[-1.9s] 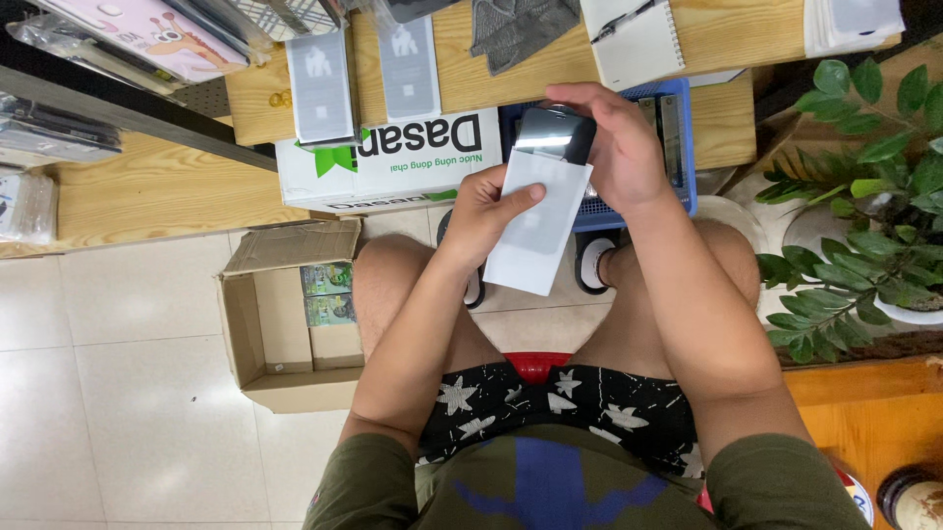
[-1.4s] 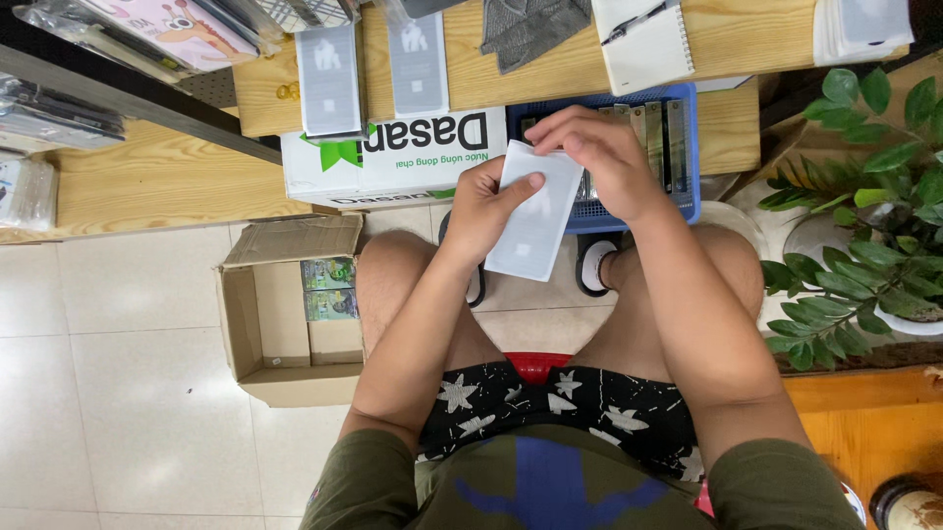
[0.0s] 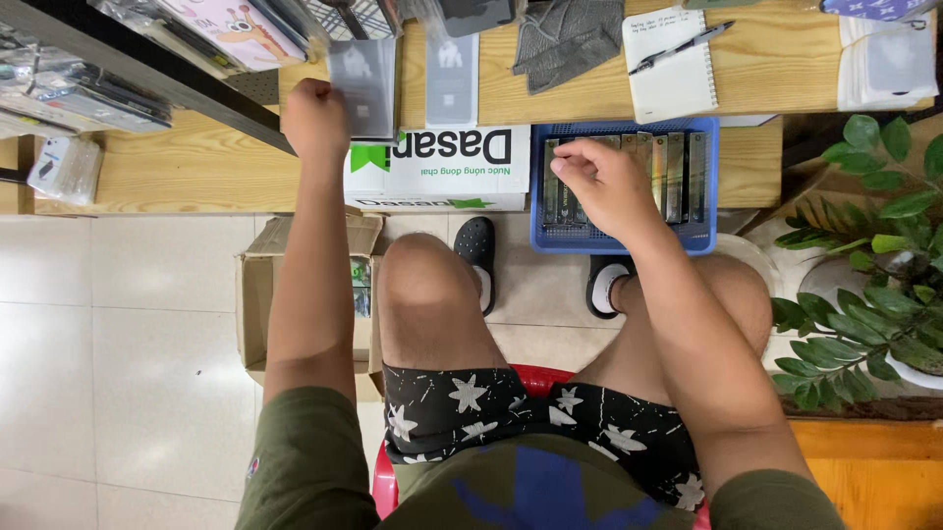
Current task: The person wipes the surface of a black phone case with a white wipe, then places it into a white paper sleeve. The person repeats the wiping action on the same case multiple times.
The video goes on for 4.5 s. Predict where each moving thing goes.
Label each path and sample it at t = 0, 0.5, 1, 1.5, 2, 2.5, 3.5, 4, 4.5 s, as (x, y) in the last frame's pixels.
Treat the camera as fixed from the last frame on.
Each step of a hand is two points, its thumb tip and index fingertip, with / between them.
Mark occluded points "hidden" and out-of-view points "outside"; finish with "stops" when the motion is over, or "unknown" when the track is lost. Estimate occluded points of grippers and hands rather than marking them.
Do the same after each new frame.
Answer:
small white wipe: hidden hidden (541, 157) (583, 153) (572, 169) (579, 166) (597, 167) hidden hidden
white paper sleeve: (451, 77) (451, 77) (451, 77) (451, 77) (451, 68) (451, 79) (526, 149) (545, 157) (582, 165)
left hand: (328, 98)/(334, 93) (330, 85)/(324, 86) (525, 148)/(521, 98) (458, 122)/(449, 91) (451, 112)/(432, 67) (449, 116)/(431, 97) (511, 164)/(523, 141) (525, 166)/(539, 154) (565, 179)/(565, 181)
right hand: (557, 164)/(553, 155) (560, 160)/(557, 152) (553, 157)/(545, 138) (595, 144)/(593, 142) (577, 163)/(582, 167) (591, 150)/(587, 152) (608, 140)/(608, 137) (550, 173)/(548, 167) (597, 138)/(595, 134)

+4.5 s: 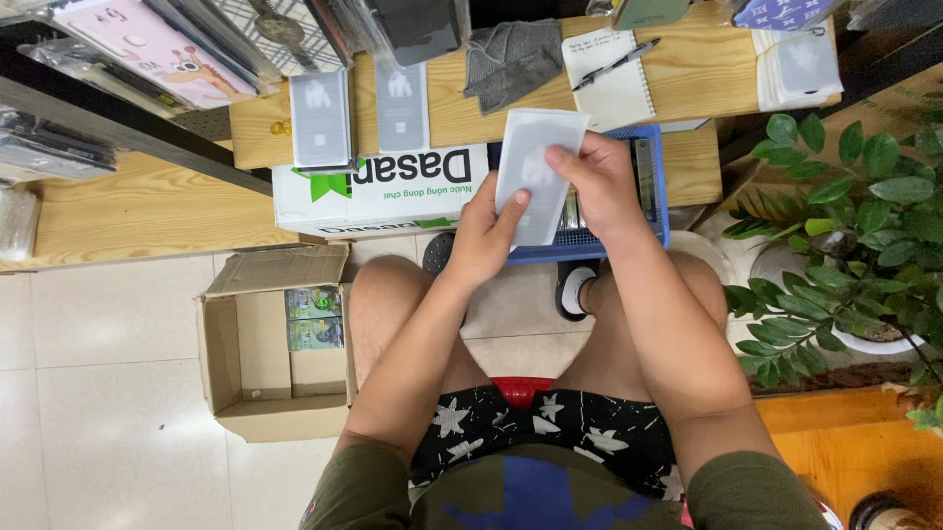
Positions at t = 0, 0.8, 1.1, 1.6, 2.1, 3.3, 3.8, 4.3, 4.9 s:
white paper sleeve: (536, 177) (529, 190) (540, 202) (540, 226) (548, 233) (546, 269) (561, 279) (552, 287) (545, 275)
black glass screen protector: hidden (535, 128) (548, 133) (547, 157) (560, 158) (559, 199) (589, 202) (573, 198) (604, 170)
left hand: (523, 191)/(523, 193) (538, 225)/(539, 213) (547, 248)/(552, 236) (529, 233)/(544, 215) (555, 241)/(573, 249) (529, 277)/(583, 270) (546, 313)/(585, 304) (506, 215)/(593, 224) (523, 222)/(592, 254)
right hand: (548, 150)/(546, 146) (536, 171)/(538, 171) (550, 181)/(541, 152) (530, 223)/(509, 140) (616, 168)/(517, 143) (598, 248)/(506, 188) (655, 211)/(554, 162) (638, 199)/(535, 152) (686, 116)/(614, 82)

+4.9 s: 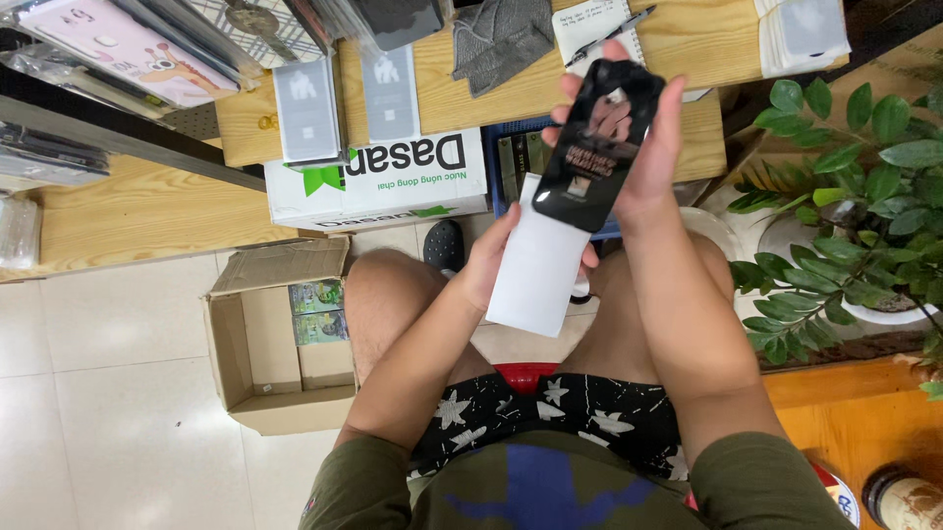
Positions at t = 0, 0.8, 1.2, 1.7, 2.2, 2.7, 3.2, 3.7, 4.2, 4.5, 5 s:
white paper sleeve: (539, 258) (504, 289) (478, 275) (479, 279) (476, 274) (454, 259) (463, 264) (469, 267) (442, 258) (437, 256) (455, 259)
black glass screen protector: (598, 146) (505, 208) (478, 200) (485, 204) (483, 199) (437, 178) (461, 186) (474, 188) (439, 173) (427, 170) (442, 178)
left hand: (516, 205)/(589, 234) (463, 174)/(536, 189) (431, 173)/(514, 177) (442, 177)/(516, 182) (444, 171)/(506, 179) (385, 151)/(453, 140) (423, 162)/(486, 158) (434, 160)/(484, 142) (386, 151)/(460, 138) (372, 151)/(458, 139) (393, 157)/(476, 148)
right hand: (681, 83)/(605, 52) (568, 141)/(517, 117) (557, 142)/(546, 135) (547, 183)/(542, 137) (503, 223)/(487, 150) (464, 282)/(437, 226) (495, 230)/(488, 146) (474, 245)/(457, 169) (447, 302)/(416, 246) (457, 306)/(425, 255) (488, 250)/(464, 190)

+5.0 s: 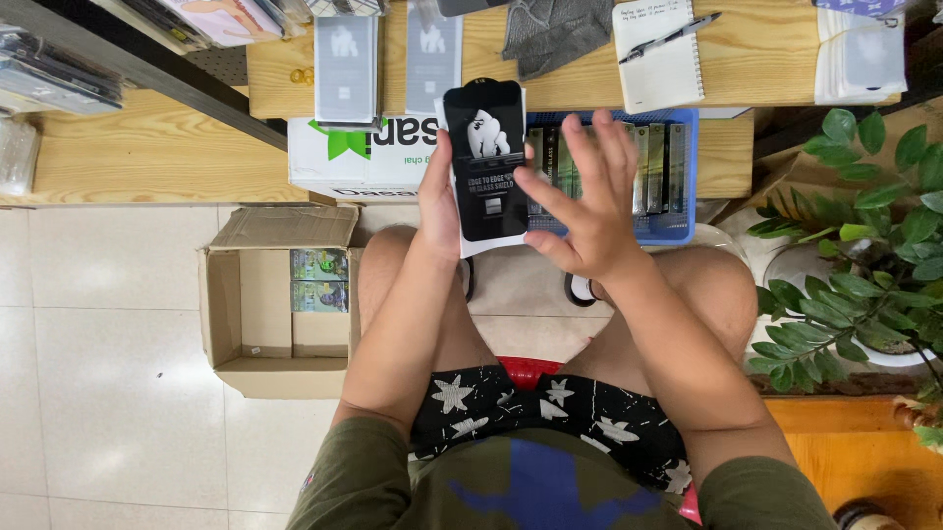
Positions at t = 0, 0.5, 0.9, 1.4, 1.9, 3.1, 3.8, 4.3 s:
white paper sleeve: (489, 246) (508, 265) (509, 264) (499, 267) (501, 264) (488, 242) (466, 239) (466, 234)
black glass screen protector: (488, 160) (533, 192) (534, 192) (536, 194) (526, 189) (486, 161) (480, 157) (460, 148)
left hand: (442, 131)/(527, 134) (499, 150)/(547, 142) (503, 157)/(557, 151) (501, 159)/(548, 149) (485, 149)/(555, 157) (435, 121)/(520, 128) (425, 125)/(511, 123) (406, 120)/(500, 125)
right hand: (527, 241)/(511, 176) (532, 231)/(509, 163) (555, 213)/(560, 128) (552, 191)/(556, 116) (555, 194)/(567, 113) (510, 269)/(487, 205) (487, 300)/(462, 245) (516, 284)/(486, 235)

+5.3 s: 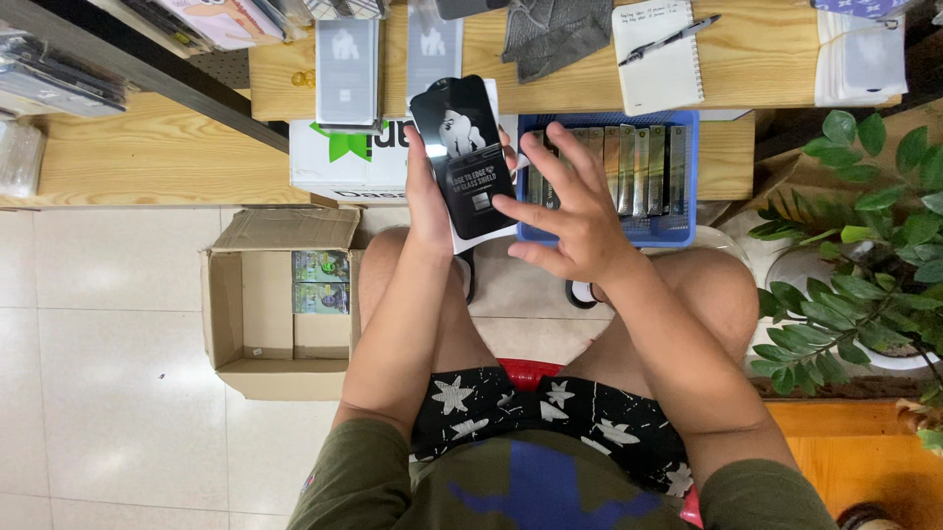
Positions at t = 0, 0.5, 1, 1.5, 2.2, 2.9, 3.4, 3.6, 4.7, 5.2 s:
white paper sleeve: (476, 240) (490, 244) (522, 180) (512, 202) (521, 187) (501, 199) (478, 217) (467, 229) (471, 247) (489, 267)
black glass screen protector: (466, 158) (500, 165) (538, 188) (528, 195) (528, 205) (522, 185) (492, 160) (481, 157) (509, 182) (522, 193)
left hand: (401, 132)/(506, 136) (465, 141)/(516, 135) (529, 154)/(548, 123) (519, 135)/(550, 137) (538, 171)/(548, 130) (507, 144)/(513, 125) (450, 125)/(519, 128) (427, 124)/(514, 125) (463, 146)/(535, 158) (481, 160)/(550, 172)
right hand: (510, 253)/(492, 207) (522, 209)/(537, 137) (528, 208)/(535, 138) (518, 205)/(519, 145) (535, 219)/(531, 156) (511, 264)/(507, 218) (497, 280)/(490, 240) (509, 273)/(498, 232) (570, 259)/(545, 196) (580, 234)/(561, 178)

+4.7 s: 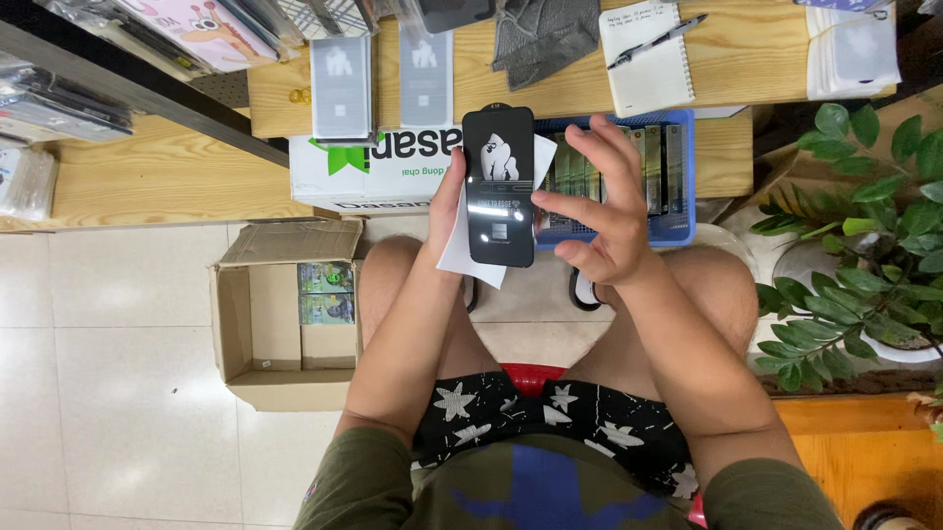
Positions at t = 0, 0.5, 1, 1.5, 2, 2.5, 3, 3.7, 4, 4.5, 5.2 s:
white paper sleeve: (464, 250) (482, 269) (497, 274) (514, 213) (538, 182) (499, 177) (495, 179) (484, 175) stops
black glass screen protector: (500, 185) (512, 195) (528, 205) (537, 191) (557, 172) (639, 166) (629, 169) (623, 170) stops
left hand: (453, 152)/(524, 160) (470, 165)/(539, 173) (494, 173)/(551, 181) (513, 189)/(553, 159) (555, 200)/(557, 147) (490, 159)/(507, 134) (471, 152)/(495, 133) (444, 147)/(502, 137) (462, 158)/(506, 137) (456, 161)/(488, 141) (463, 152)/(467, 139)
right hand: (558, 259)/(533, 198) (567, 233)/(548, 179) (579, 216)/(574, 142) (562, 204)/(556, 129) (551, 187)/(565, 117) (714, 111)/(653, 66) (696, 108)/(636, 72) (689, 116)/(624, 78) (691, 113)/(627, 76) (688, 116)/(629, 77) (687, 121)/(617, 82)

